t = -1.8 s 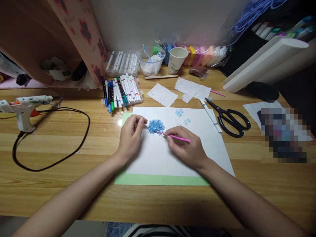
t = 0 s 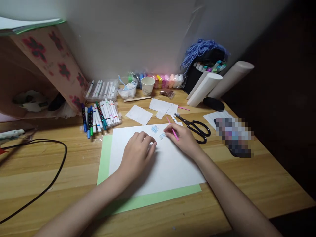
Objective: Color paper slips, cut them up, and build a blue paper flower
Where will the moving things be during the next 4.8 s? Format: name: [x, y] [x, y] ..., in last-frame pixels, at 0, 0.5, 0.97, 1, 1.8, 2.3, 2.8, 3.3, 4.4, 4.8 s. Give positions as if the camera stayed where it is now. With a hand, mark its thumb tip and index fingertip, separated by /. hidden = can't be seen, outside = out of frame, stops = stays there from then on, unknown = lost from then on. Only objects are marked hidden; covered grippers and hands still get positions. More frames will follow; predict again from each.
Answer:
pink craft pick tool: [173, 131] [182, 127] [173, 134] [173, 134] [173, 134] [170, 130] [165, 145] [163, 161] [151, 162] [151, 161]
small blue-colored paper slip: [162, 136] hidden hidden hidden [172, 124] [162, 142] stops
left hand: [154, 143]/[154, 144] [161, 136]/[165, 135] [162, 138]/[165, 139] [163, 138]/[165, 140] [172, 123]/[170, 125] [138, 139]/[136, 141] [135, 155]/[135, 155] [136, 151]/[136, 151] [124, 142]/[127, 143] [124, 141]/[127, 144]
right hand: [167, 133]/[166, 132] [175, 130]/[173, 128] [184, 117]/[181, 115] [184, 115]/[182, 113] [171, 126]/[172, 124] [171, 134]/[172, 130] [166, 142]/[156, 141] [156, 157]/[148, 158] [146, 161]/[144, 161] [146, 160]/[144, 161]

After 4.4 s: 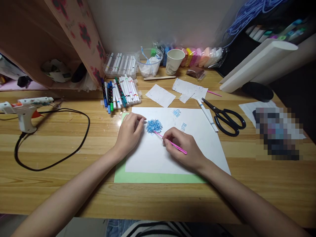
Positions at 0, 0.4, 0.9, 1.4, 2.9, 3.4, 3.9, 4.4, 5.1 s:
pink craft pick tool: [172, 144] [171, 143] [170, 143] [170, 139] [167, 134] [177, 134] [189, 132] [179, 136] [172, 136]
left hand: [143, 120]/[145, 121] [143, 120]/[145, 123] [144, 121]/[146, 123] [143, 122]/[148, 118] [143, 123]/[148, 119] [143, 122]/[147, 118] [155, 130]/[153, 130] [154, 136]/[154, 138] [153, 134]/[153, 136]
right hand: [166, 142]/[164, 141] [165, 141]/[164, 141] [165, 140]/[163, 141] [163, 139]/[162, 138] [162, 134]/[161, 135] [167, 133]/[166, 136] [177, 130]/[176, 133] [169, 134]/[168, 137] [163, 135]/[161, 136]

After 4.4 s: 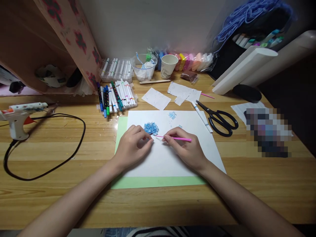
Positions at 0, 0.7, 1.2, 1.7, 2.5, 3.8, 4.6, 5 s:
pink craft pick tool: [175, 138] [168, 139] [175, 135] [169, 140] [167, 135] [163, 124] [171, 129] [172, 131]
left hand: [151, 139]/[151, 141] [150, 138]/[150, 139] [150, 135]/[150, 137] [149, 134]/[149, 136] [139, 126]/[141, 125] [139, 127]/[141, 126] [140, 127]/[141, 128] [152, 137]/[151, 135]
right hand: [166, 137]/[165, 139] [160, 138]/[157, 139] [165, 134]/[163, 136] [160, 139]/[158, 141] [159, 135]/[157, 137] [152, 127]/[157, 131] [160, 134]/[162, 131] [158, 135]/[162, 133]

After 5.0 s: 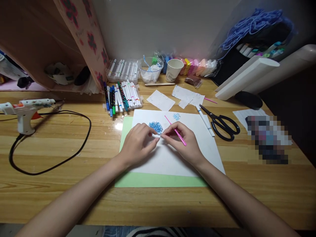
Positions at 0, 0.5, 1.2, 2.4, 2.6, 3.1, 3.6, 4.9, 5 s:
pink craft pick tool: [177, 132] [198, 120] [214, 119] stops
black scissors: [220, 122] [220, 122] [220, 122] [235, 126] [216, 133] [208, 132] [219, 131] [219, 122] [219, 119]
small blue-colored paper slip: [184, 129] [184, 129] [188, 123] [203, 97] [205, 95] [200, 105] [195, 113] [182, 113] [178, 117]
left hand: [157, 138]/[156, 136] [157, 116]/[156, 120] [190, 127]/[186, 130] [201, 98]/[194, 104] [201, 96]/[197, 103] [202, 103]/[197, 109] [196, 115]/[192, 117] [188, 113]/[180, 118] [180, 117]/[175, 121]
right hand: [163, 136]/[167, 134] [185, 124]/[188, 124] [194, 121]/[205, 121] [267, 118]/[212, 128] [242, 129]/[195, 137] [220, 133]/[190, 140] [233, 133]/[200, 140] [218, 122]/[222, 119] [213, 121]/[211, 116]

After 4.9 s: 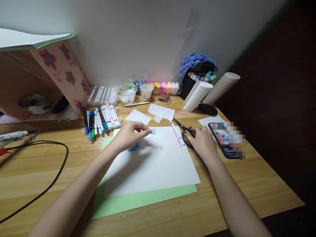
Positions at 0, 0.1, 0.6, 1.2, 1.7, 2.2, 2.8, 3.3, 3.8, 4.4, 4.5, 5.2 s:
pink craft pick tool: [176, 136] [176, 136] [175, 139] [172, 130] [171, 132] [140, 147] [135, 157] [140, 154] [145, 153] [142, 155] stops
small blue-colored paper slip: [151, 131] [148, 135] [130, 159] [128, 153] [128, 156] [128, 157] [128, 160] [131, 158] [133, 153] hidden hidden hidden
left hand: [154, 131]/[151, 135] [149, 134]/[148, 138] [126, 161]/[127, 163] [125, 152]/[130, 152] [125, 157]/[126, 157] [128, 158]/[127, 157] [128, 160]/[128, 159] [131, 158]/[130, 160] [130, 154]/[132, 155] [132, 152]/[133, 150] stops
right hand: [187, 132]/[190, 130] [182, 133]/[181, 128] [176, 135]/[173, 135] [177, 134]/[177, 133] [176, 133]/[176, 133] [141, 147]/[140, 148] [126, 160]/[129, 160] [130, 158]/[133, 159] [145, 149]/[140, 140] [140, 156]/[136, 157] [145, 150]/[138, 154] [142, 152]/[141, 155]

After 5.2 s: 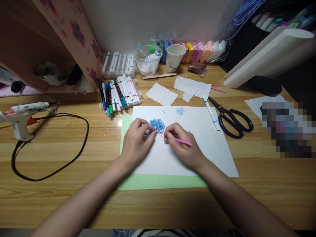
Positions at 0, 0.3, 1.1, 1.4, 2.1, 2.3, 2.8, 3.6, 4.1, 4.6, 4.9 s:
pink craft pick tool: [177, 140] [175, 139] [171, 133] [171, 132] [177, 131] [175, 131] [173, 131] [177, 129] [194, 116] [208, 114] [196, 125]
left hand: [154, 132]/[156, 131] [144, 128]/[151, 126] [143, 129]/[150, 128] [143, 129]/[149, 128] [143, 129]/[149, 127] [143, 129]/[149, 127] [143, 129]/[149, 128] [143, 129]/[149, 127] [142, 127]/[147, 125] [169, 121]/[174, 115] [179, 110]/[179, 105]
right hand: [168, 133]/[166, 137] [166, 135]/[165, 137] [161, 133]/[159, 136] [162, 132]/[161, 134] [165, 131]/[168, 136] [163, 131]/[167, 136] [160, 130]/[165, 136] [163, 129]/[169, 136] [183, 115]/[182, 111] [194, 112]/[195, 109] [205, 118]/[192, 118]

